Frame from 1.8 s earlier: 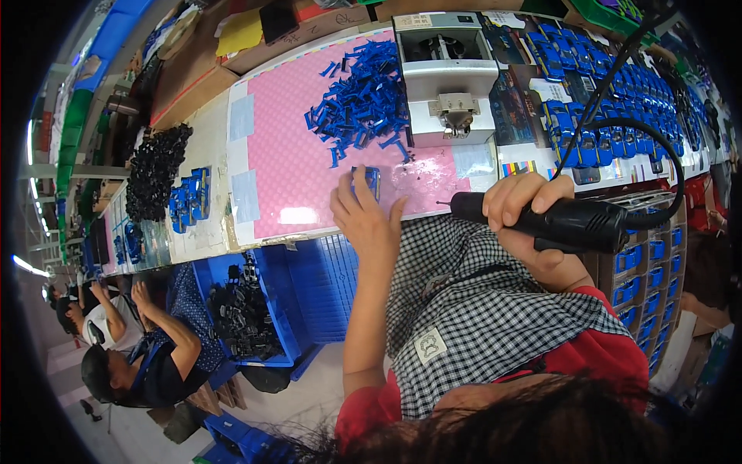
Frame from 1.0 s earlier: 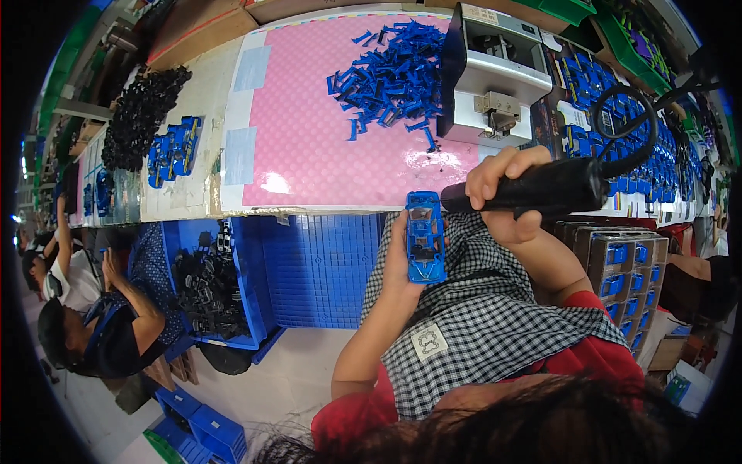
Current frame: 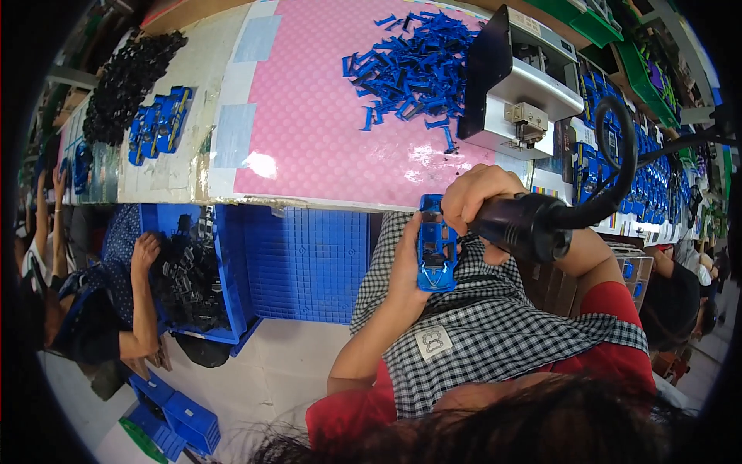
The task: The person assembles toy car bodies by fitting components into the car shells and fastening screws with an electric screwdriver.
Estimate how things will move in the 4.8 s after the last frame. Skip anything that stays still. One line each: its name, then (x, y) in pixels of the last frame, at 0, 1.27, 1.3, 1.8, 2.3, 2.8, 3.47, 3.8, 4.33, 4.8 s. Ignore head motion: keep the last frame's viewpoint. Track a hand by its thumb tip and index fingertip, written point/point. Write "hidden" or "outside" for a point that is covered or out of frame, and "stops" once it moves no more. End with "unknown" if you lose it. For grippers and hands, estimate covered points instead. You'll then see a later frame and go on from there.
black electric screwdriver: (517, 224) (606, 247) (608, 250) (592, 271) (590, 259) (578, 247) (564, 244) (562, 248) (559, 255) (558, 253)
blue toy car shell: (437, 242) (198, 117) stops
blue toy car shell: (580, 174) (580, 174) (580, 174) (570, 169) (553, 196) (421, 187) (424, 181) stops
small blue plastic spoiler: hidden hidden hidden hidden hidden hidden (363, 121) (361, 129) (403, 135) (402, 135)
left hand: (412, 216)/(436, 219) (436, 143)/(456, 120) (473, 162)/(497, 144) (562, 201)/(584, 151) (547, 226)/(582, 175) (429, 221)/(439, 162) (355, 127)/(350, 118) (357, 140)/(358, 127) (401, 140)/(402, 131) (399, 139)/(397, 130)
right hand: (486, 279)/(463, 216) (601, 261)/(603, 232) (603, 262)/(605, 234) (585, 287)/(591, 253) (585, 274)/(589, 244) (565, 266)/(570, 226) (544, 270)/(553, 225) (540, 276)/(556, 231) (528, 280)/(555, 237) (527, 273)/(554, 236)

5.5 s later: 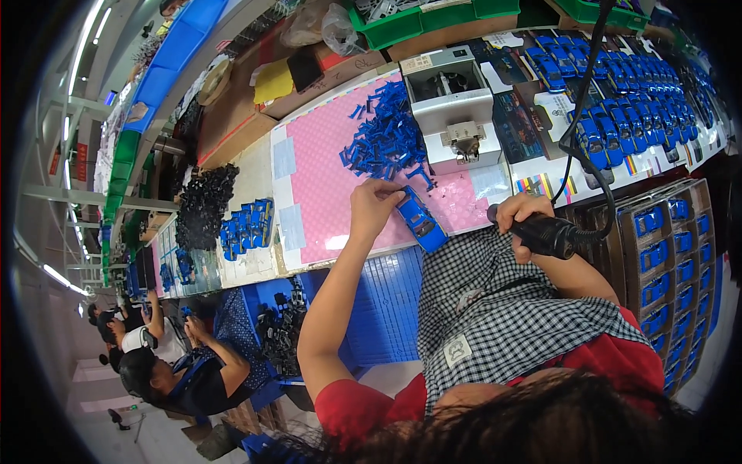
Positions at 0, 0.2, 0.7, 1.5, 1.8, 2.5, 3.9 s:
black electric screwdriver: (536, 231) (536, 233) (530, 227) (499, 180) (481, 163) (549, 220) (556, 253)
left hand: (399, 196)/(397, 188) (398, 195)/(396, 189) (398, 196)/(396, 190) (402, 193)/(400, 190) (403, 196)/(402, 191) (454, 248)/(468, 242) (468, 268)/(468, 261)
right hand: (510, 257)/(520, 219) (509, 258)/(520, 220) (501, 257)/(508, 214) (477, 203)/(481, 166) (465, 181)/(466, 152) (594, 253)/(553, 199) (590, 297)/(558, 241)

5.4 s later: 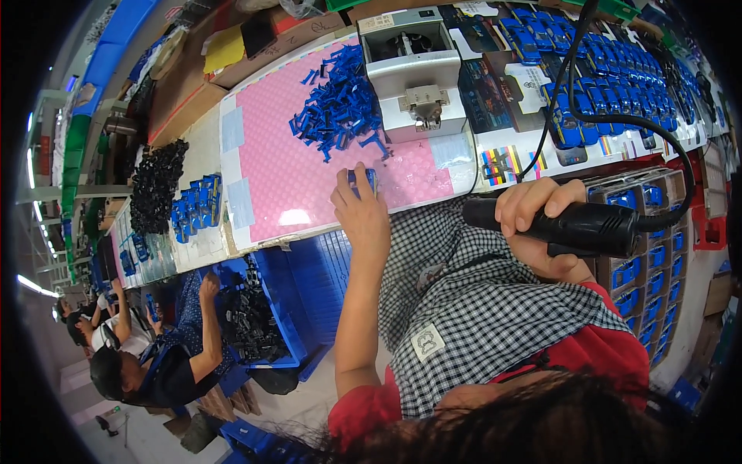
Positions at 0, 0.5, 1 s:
black electric screwdriver: (554, 223) (534, 214) (465, 192)
blue toy car shell: (364, 189) (421, 241) (422, 239)
small blue plastic spoiler: (362, 171) (418, 203) (418, 201)
left hand: (375, 201)/(356, 170) (403, 217)/(424, 213) (402, 214)/(424, 213)
right hand: (573, 281)/(552, 210) (566, 271)/(534, 197) (475, 235)/(453, 177)

